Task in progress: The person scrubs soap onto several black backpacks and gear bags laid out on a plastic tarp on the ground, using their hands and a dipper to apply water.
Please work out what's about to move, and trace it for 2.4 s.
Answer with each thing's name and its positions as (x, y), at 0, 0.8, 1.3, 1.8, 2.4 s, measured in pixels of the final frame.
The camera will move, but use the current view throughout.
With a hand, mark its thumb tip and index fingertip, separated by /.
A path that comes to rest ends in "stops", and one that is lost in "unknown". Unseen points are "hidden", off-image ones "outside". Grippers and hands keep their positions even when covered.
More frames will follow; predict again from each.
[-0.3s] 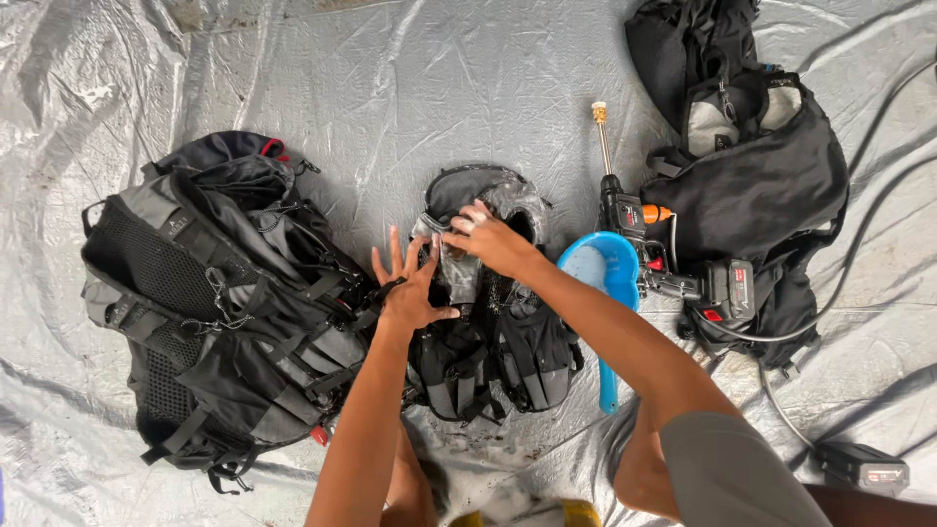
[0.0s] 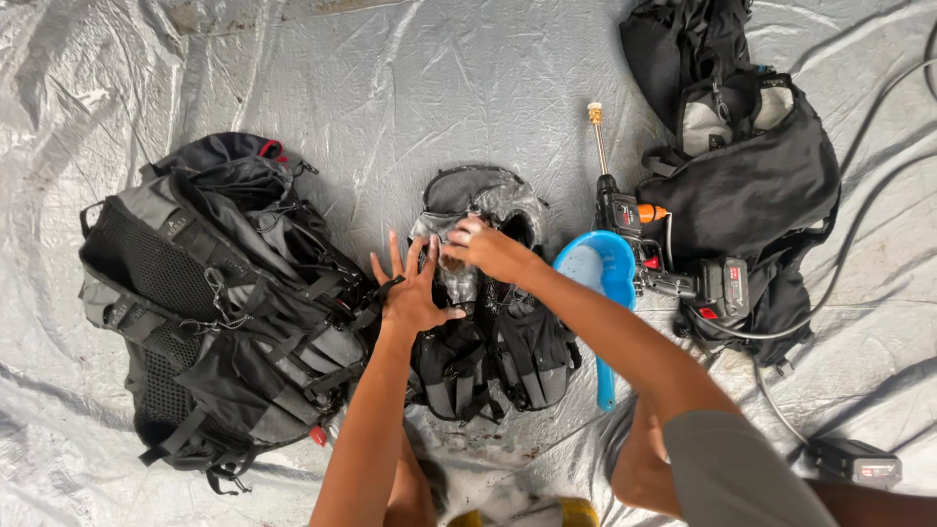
small white soapy scrubber: (470, 227) (467, 233) (461, 223) (463, 219) (464, 208)
left hand: (464, 323)/(437, 245) (462, 323)/(439, 249) (465, 322)/(451, 267) (467, 318)/(459, 270) (465, 303)/(459, 266)
right hand: (450, 278)/(426, 267) (455, 274)/(443, 272) (435, 242)/(424, 215) (432, 241)/(421, 214) (459, 246)/(431, 225)

